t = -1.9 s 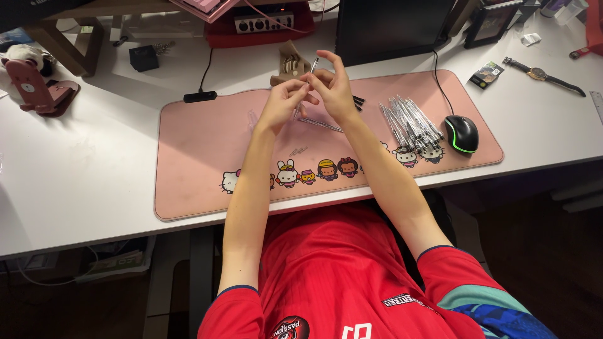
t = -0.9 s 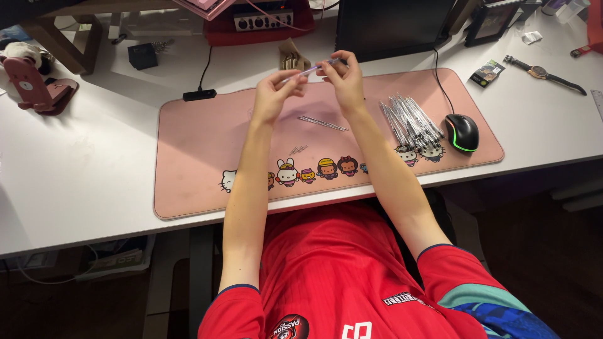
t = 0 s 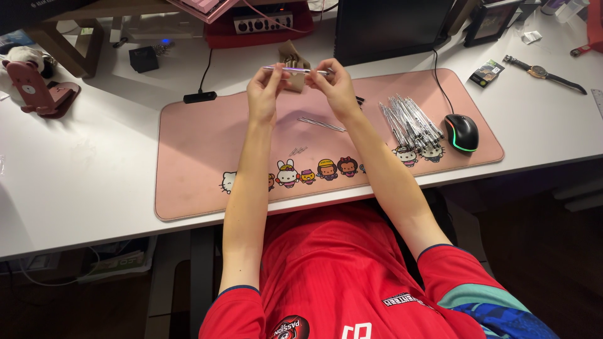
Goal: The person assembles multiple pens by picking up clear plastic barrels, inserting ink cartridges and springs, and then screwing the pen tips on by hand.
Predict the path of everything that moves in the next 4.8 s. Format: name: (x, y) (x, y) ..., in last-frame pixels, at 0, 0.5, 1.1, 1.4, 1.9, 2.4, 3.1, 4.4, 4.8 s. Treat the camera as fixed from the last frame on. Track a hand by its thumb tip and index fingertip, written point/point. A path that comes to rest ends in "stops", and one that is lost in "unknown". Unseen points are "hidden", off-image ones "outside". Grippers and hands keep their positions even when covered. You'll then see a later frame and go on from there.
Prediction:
assembled clear pen with ink refill: (299, 71) (288, 68) (284, 69) (285, 70) (299, 72) (295, 71) stops
left hand: (280, 65)/(285, 67) (267, 62)/(272, 71) (263, 63)/(270, 65) (267, 64)/(274, 66) (283, 67)/(286, 73) (277, 65)/(282, 69) (275, 67)/(279, 68) stops
right hand: (311, 71)/(317, 71) (320, 64)/(317, 79) (319, 65)/(310, 75) (320, 66)/(307, 75) (310, 73)/(308, 74) (322, 63)/(309, 70) (328, 60)/(320, 66) (327, 58)/(330, 79) (324, 60)/(331, 81)

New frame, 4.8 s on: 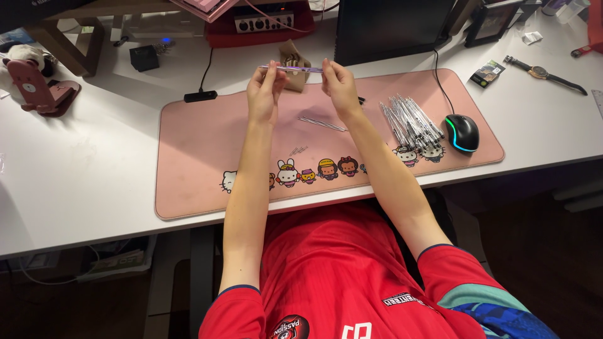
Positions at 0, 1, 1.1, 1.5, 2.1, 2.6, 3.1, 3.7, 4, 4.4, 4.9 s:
assembled clear pen with ink refill: (292, 69) (282, 77) (281, 78) (288, 81) (279, 76) (276, 77) (304, 90) (374, 60) (421, 109) hidden hidden
left hand: (273, 64)/(277, 67) (272, 65)/(276, 73) (272, 66)/(277, 73) (279, 67)/(283, 71) (265, 65)/(270, 68) (267, 64)/(273, 64) (304, 82)/(307, 88) (301, 77)/(306, 82) (304, 78)/(307, 79) (257, 57)/(261, 57) (251, 138)/(242, 147)
right hand: (324, 59)/(332, 81) (305, 84)/(296, 77) (306, 84)/(293, 84) (310, 77)/(291, 82) (304, 85)/(294, 72) (317, 71)/(310, 67) (320, 65)/(321, 66) (366, 63)/(365, 68) (410, 104)/(419, 101) (406, 99)/(413, 96) (296, 67)/(307, 51)

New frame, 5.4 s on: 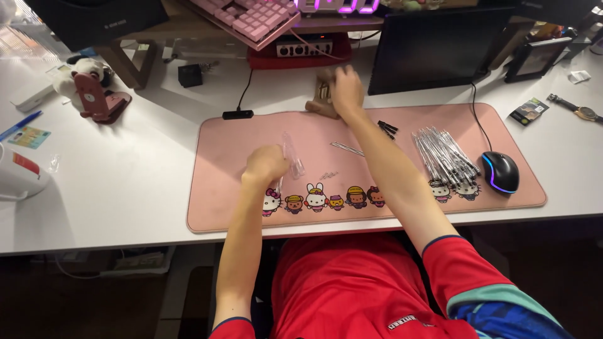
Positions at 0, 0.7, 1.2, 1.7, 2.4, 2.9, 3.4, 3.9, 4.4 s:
tan patterned cloth: (325, 94) (354, 89) (361, 95) (350, 91) (351, 93) (353, 91) (356, 90) (358, 92) (363, 91)
empty clear pen barrel: hidden (320, 83) (344, 82) (347, 84) (349, 83) (355, 87) (360, 89) (357, 87) (355, 91)
left hand: (288, 163)/(280, 164) (315, 92)/(317, 88) (338, 100)/(332, 98) (329, 104)/(325, 101) (337, 106)/(334, 102) (341, 110)/(339, 106) (344, 106)/(341, 101) (346, 108)/(344, 101) (336, 101)/(342, 104)
right hand: (333, 80)/(337, 77) (342, 92)/(344, 83) (338, 94)/(338, 85) (344, 88)/(339, 84) (336, 92)/(336, 84) (351, 85)/(346, 82) (357, 82)/(352, 80) (353, 84)/(349, 83) (365, 78)/(360, 79)

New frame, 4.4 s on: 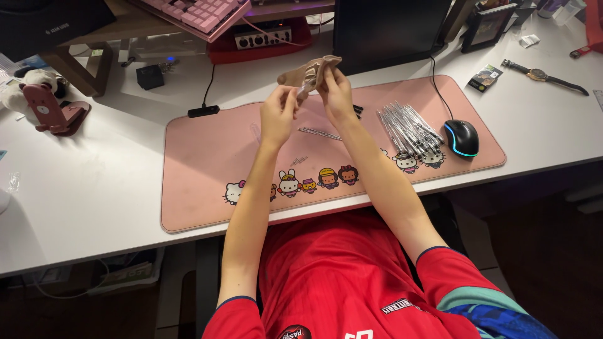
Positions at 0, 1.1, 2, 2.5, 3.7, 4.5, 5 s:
empty clear pen barrel: (312, 78) (303, 82) (291, 87) (287, 88) (300, 84) stops
left hand: (295, 90)/(301, 93) (291, 86)/(294, 82) (293, 87)/(290, 81) (286, 83)/(287, 84) (301, 94)/(297, 90) stops
right hand: (323, 65)/(318, 66) (322, 68)/(316, 65) (310, 72)/(306, 67) (310, 71)/(307, 67) (306, 72)/(302, 70) (313, 73)/(305, 74) (308, 73)/(303, 76)

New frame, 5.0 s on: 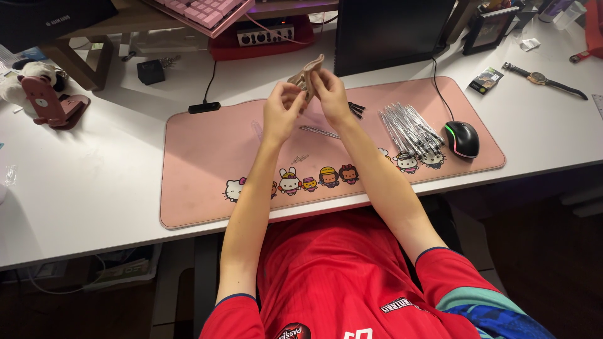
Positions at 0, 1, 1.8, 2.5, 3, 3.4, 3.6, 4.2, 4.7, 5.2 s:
tan patterned cloth: (305, 76) (306, 77) (309, 77) (311, 82) (311, 82) (311, 79) (308, 77) (301, 78) (300, 86) (295, 97)
empty clear pen barrel: (305, 83) (305, 82) (306, 84) (303, 90) (301, 91) (305, 86) (304, 81) (302, 77) (284, 65) (267, 57)
left hand: (304, 93)/(300, 89) (300, 92)/(298, 93) (301, 95)/(300, 96) (298, 93)/(298, 95) (296, 93)/(296, 95) (301, 95)/(299, 96) (302, 95)/(300, 95) (299, 94)/(300, 97) (281, 86)/(284, 88) (268, 78)/(270, 87)
right hand: (310, 72)/(305, 74) (312, 71)/(307, 68) (320, 66)/(315, 64) (320, 69)/(319, 68) (321, 70)/(320, 70) (319, 67)/(316, 68) (312, 71)/(312, 72) (302, 76)/(302, 75) (301, 69)/(300, 70) (296, 86)/(290, 84)

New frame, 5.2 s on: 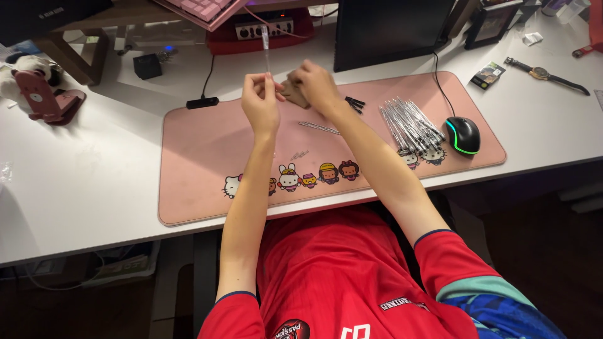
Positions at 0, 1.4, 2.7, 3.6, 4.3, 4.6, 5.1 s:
tan patterned cloth: (295, 93) (311, 86) stops
empty clear pen barrel: (267, 53) (264, 53) (316, 81) (311, 81) (306, 81) (308, 82) (314, 80)
left hand: (268, 74)/(270, 83) (269, 74)/(269, 78) (298, 88)/(300, 89) (298, 88)/(300, 88) (296, 86)/(297, 86) (296, 87)/(298, 88) (297, 87)/(304, 87)
right hand: (296, 82)/(290, 80) (297, 150)/(291, 154) (344, 60)/(347, 58) (341, 64)/(341, 62) (335, 67)/(335, 66) (336, 67)/(335, 66) (340, 66)/(339, 64)

